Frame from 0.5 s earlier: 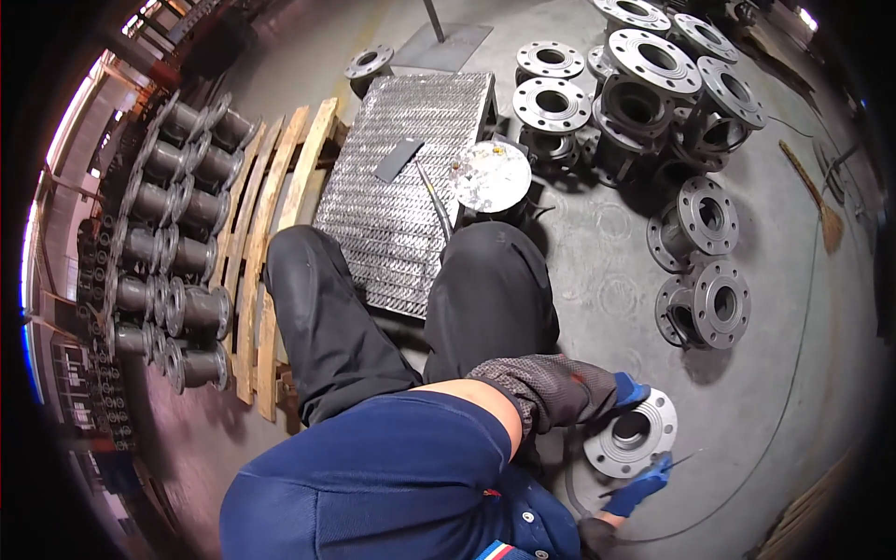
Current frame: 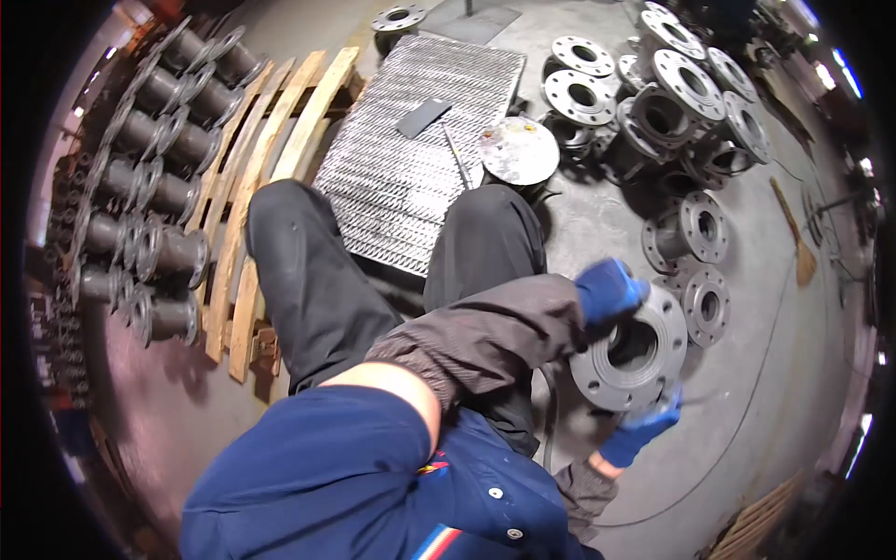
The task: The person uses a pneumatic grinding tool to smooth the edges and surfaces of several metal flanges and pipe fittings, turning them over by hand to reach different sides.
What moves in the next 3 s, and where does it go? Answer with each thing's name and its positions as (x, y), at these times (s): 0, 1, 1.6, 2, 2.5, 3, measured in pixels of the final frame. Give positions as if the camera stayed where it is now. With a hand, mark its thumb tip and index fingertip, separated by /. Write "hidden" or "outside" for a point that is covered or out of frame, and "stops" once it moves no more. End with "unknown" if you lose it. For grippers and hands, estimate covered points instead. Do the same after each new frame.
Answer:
flanged metal pipe fitting: (626, 346) (373, 190) (377, 205) (355, 193) (326, 178) (324, 187)
thin dark metal file: (603, 396) (443, 119) (468, 167) (429, 145) (360, 145) (478, 175)
left hand: (644, 289)/(628, 298) (320, 171)/(318, 173) (322, 192)/(328, 183) (295, 182)/(317, 183) (324, 195)/(308, 144) (287, 190)/(275, 157)
right hand: (659, 378)/(668, 365) (418, 125)/(415, 130) (441, 168)/(442, 170) (397, 145)/(395, 156) (336, 133)/(324, 120) (455, 159)/(445, 170)

